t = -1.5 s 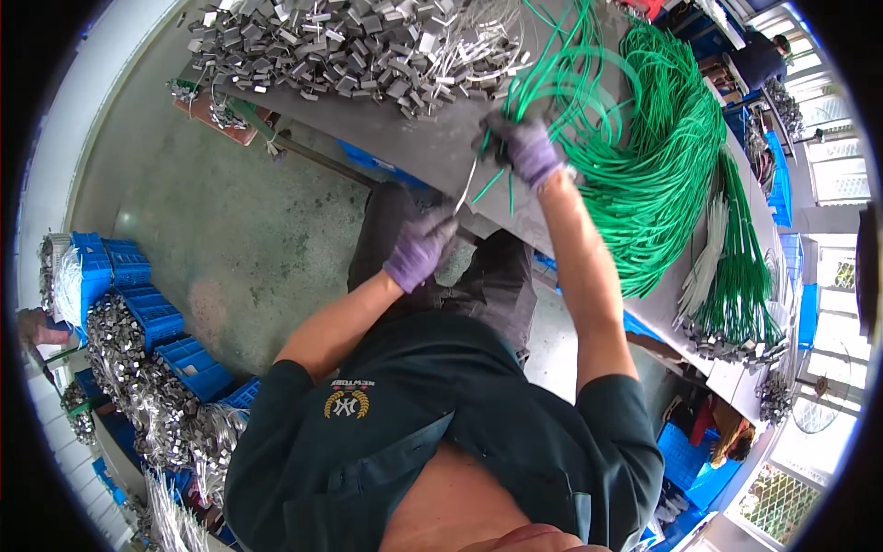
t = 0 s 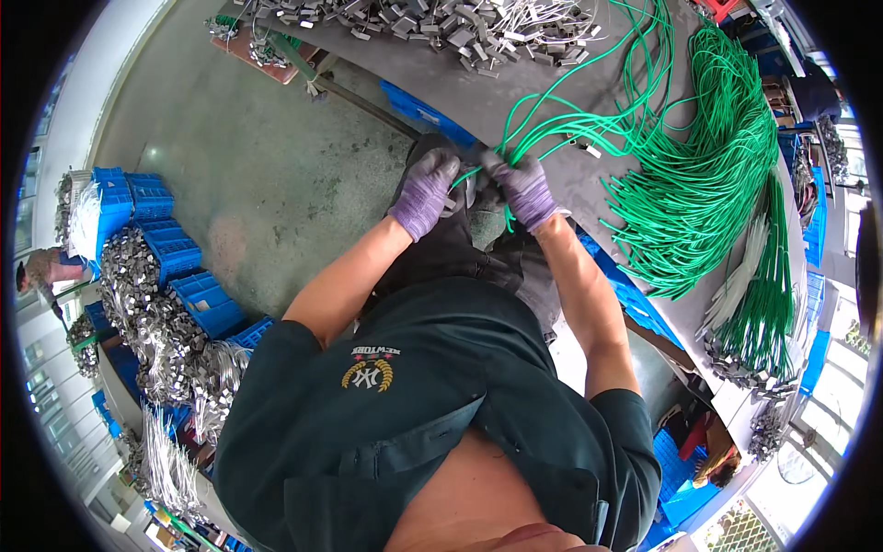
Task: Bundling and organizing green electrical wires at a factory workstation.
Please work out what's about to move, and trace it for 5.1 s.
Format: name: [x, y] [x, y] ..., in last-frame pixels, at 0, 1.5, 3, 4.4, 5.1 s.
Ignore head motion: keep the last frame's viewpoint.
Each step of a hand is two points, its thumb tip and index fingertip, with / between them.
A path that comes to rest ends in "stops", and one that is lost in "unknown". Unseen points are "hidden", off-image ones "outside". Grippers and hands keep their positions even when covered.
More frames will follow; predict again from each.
bunch of green sleeves: [549, 128] [652, 156] [686, 147] [665, 115] [661, 117]
pair of wires with metal end blocks: [476, 171] [604, 122] [604, 122] [615, 114] [625, 108]
left hand: [455, 158]/[457, 160] [609, 187]/[604, 179] [723, 93]/[725, 72] [565, 169]/[562, 158] [545, 85]/[550, 70]
right hand: [486, 154]/[487, 167] [580, 193]/[574, 197] [619, 194]/[609, 197] [624, 149]/[620, 153] [612, 158]/[616, 156]

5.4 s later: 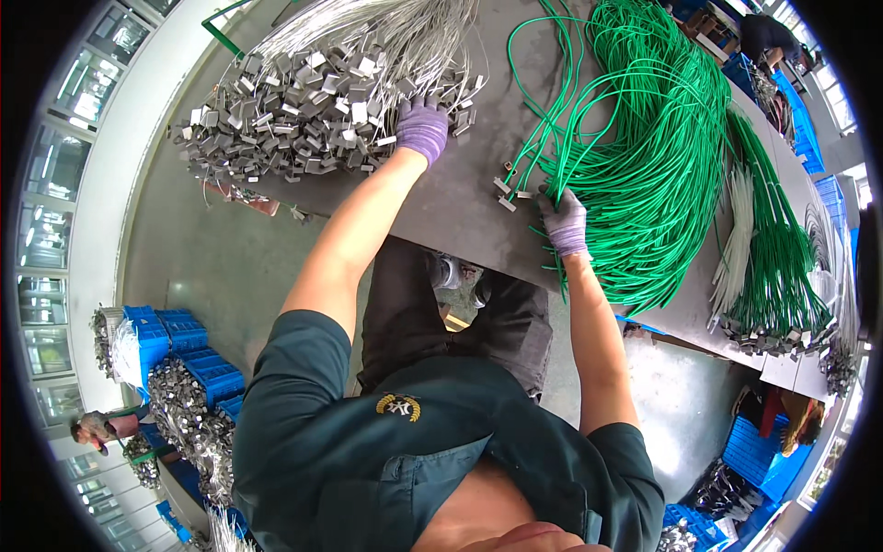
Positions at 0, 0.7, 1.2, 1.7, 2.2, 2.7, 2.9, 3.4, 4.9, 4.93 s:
bunch of green sleeves: [571, 131] [570, 131] [569, 133] [566, 128] [564, 131] [560, 133] [568, 134] [565, 106] [475, 139] [481, 131]
pair of wires with metal end blocks: hidden hidden hidden [441, 107] [401, 192] [394, 197] [395, 180] [372, 252] [395, 256] [396, 254]
left hand: [437, 119]/[435, 110] [463, 119]/[448, 123] [441, 134]/[434, 129] [436, 129]/[436, 139] [399, 237]/[403, 247] [401, 214]/[401, 224] [409, 152]/[414, 160] [344, 357]/[350, 353] [351, 374]/[355, 376] [350, 374]/[354, 375]
right hand: [539, 197]/[545, 191] [538, 198]/[544, 192] [538, 197]/[545, 192] [538, 197]/[544, 191] [543, 194]/[549, 189] [542, 195]/[548, 189] [541, 192]/[548, 186] [542, 156]/[539, 161] [422, 170]/[417, 173] [429, 160]/[424, 164]

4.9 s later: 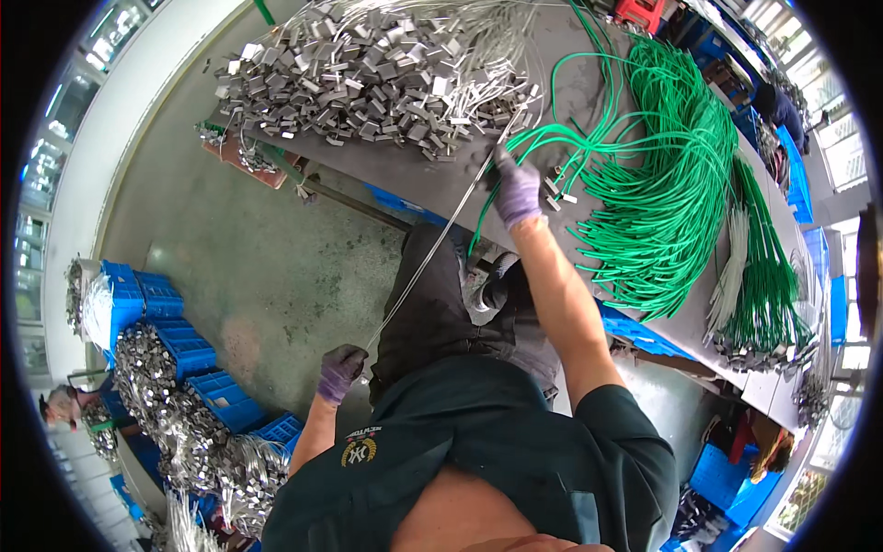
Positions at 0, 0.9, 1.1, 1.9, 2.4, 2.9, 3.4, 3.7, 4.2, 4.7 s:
bunch of green sleeves: [552, 132] [602, 108] [596, 108] [577, 110] [564, 112] [559, 114] [550, 111] [512, 146] [525, 130] [495, 166]
pair of wires with metal end blocks: [444, 232] [460, 230] [459, 230] [461, 235] [462, 231] [453, 225] [440, 209] [434, 228] [433, 228] [431, 244]
left hand: [362, 355]/[365, 357] [354, 354]/[355, 359] [353, 355]/[354, 359] [367, 350]/[370, 354] [389, 315]/[390, 323] [391, 298]/[394, 303] [385, 301]/[389, 305] [393, 298]/[393, 302] [409, 286]/[411, 291] [415, 272]/[411, 272]
right hand: [500, 147]/[490, 150] [573, 103]/[559, 105] [569, 105]/[555, 107] [545, 124]/[532, 126] [522, 156]/[515, 156] [513, 144]/[509, 155] [498, 143]/[497, 155] [456, 189]/[457, 208] [487, 165]/[479, 177] [434, 214]/[435, 219]

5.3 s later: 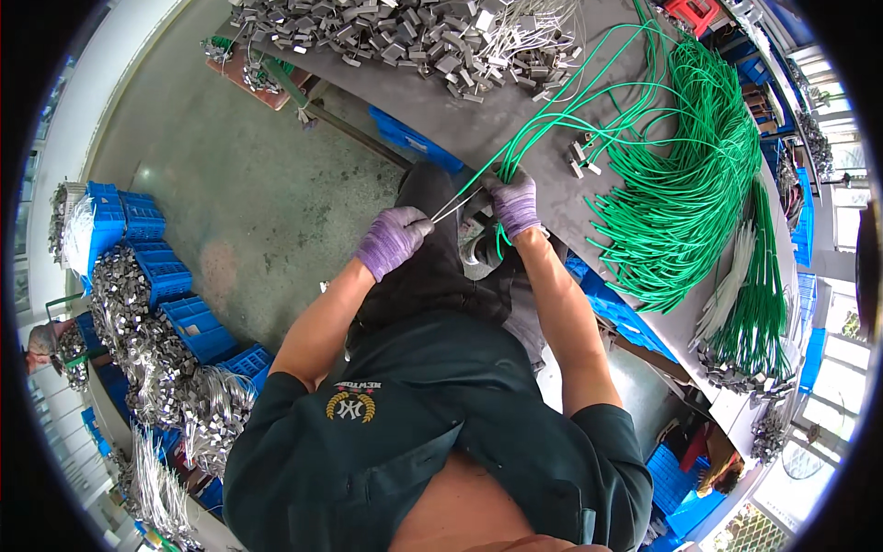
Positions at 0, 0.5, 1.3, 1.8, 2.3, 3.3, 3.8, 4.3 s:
bunch of green sleeves: [546, 121] [536, 128] [554, 103] [530, 119] [533, 89] [535, 97] [561, 87] [605, 47]
pair of wires with metal end blocks: [458, 199] [453, 193] [461, 197] [437, 191] [440, 179] [448, 192] [462, 167] [509, 132]
left hand: [430, 226]/[429, 227] [428, 216]/[428, 219] [431, 222]/[431, 226] [405, 222]/[407, 229] [410, 212]/[414, 217] [417, 219]/[417, 228] [399, 227]/[405, 235] [438, 236]/[458, 225]
right hand: [486, 175]/[490, 167] [484, 168]/[480, 178] [505, 151]/[500, 161] [473, 159]/[478, 170] [475, 142]/[485, 154] [485, 154]/[478, 164] [509, 139]/[504, 140] [554, 81]/[551, 94]

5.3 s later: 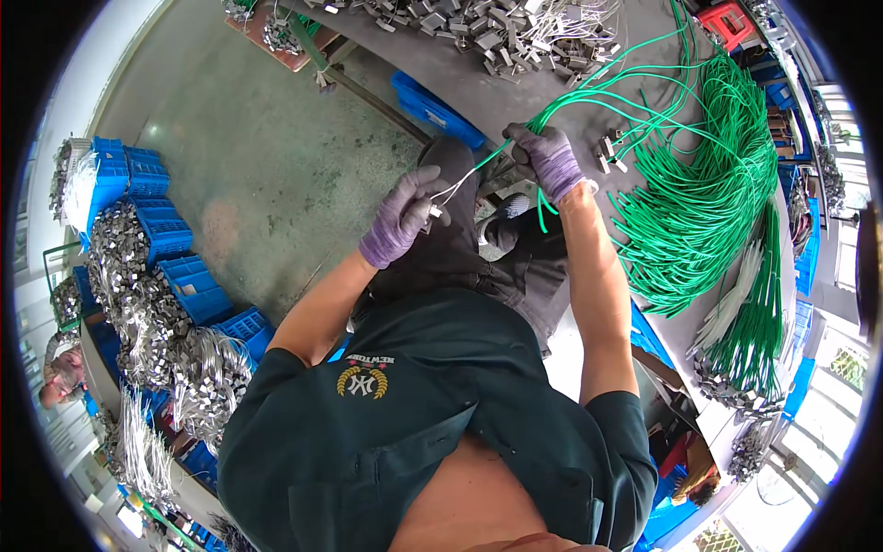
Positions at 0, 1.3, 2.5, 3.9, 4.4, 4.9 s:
bunch of green sleeves: [574, 97] [554, 113] [558, 91] [556, 122] [559, 124] [566, 122]
pair of wires with metal end blocks: [483, 161] [474, 157] [483, 146] [483, 161] [486, 160] [500, 151]
left hand: [429, 204]/[435, 174] [448, 140]/[445, 119] [465, 122]/[461, 102] [447, 201]/[442, 153] [453, 195]/[442, 147] [470, 174]/[472, 158]
right hand: [512, 129]/[508, 140] [485, 146]/[483, 158] [500, 123]/[497, 133] [506, 143]/[501, 165] [513, 143]/[498, 155] [515, 146]/[499, 156]

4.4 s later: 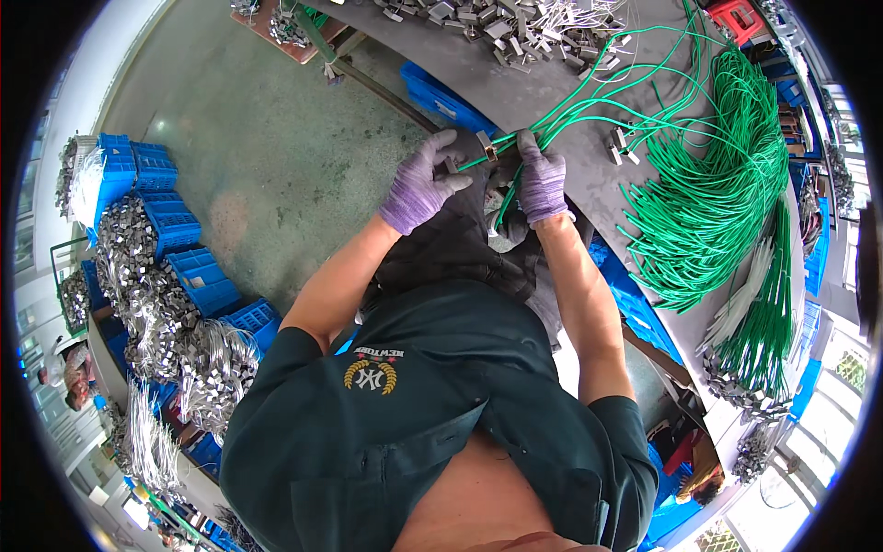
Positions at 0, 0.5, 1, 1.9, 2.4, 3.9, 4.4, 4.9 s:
bunch of green sleeves: [571, 113] [578, 112] [652, 81] [685, 124] [669, 119] [645, 109] [640, 108] [637, 102]
pair of wires with metal end blocks: [497, 149] [512, 140] [557, 120] [630, 92] stops
pair of wires with metal end blocks: hidden hidden hidden hidden hidden hidden [610, 23] [583, 32]
left hand: [464, 184]/[452, 136] [481, 163]/[482, 147] [509, 179]/[511, 156] [613, 176]/[613, 174] [582, 171]/[580, 170] [594, 81]/[615, 48] [601, 68]/[602, 45] [585, 72]/[578, 53]
right hand: [524, 132]/[510, 144] [526, 135]/[510, 146] [591, 100]/[570, 94] [666, 150]/[636, 131] [618, 155]/[612, 169] [620, 181]/[628, 174] stops

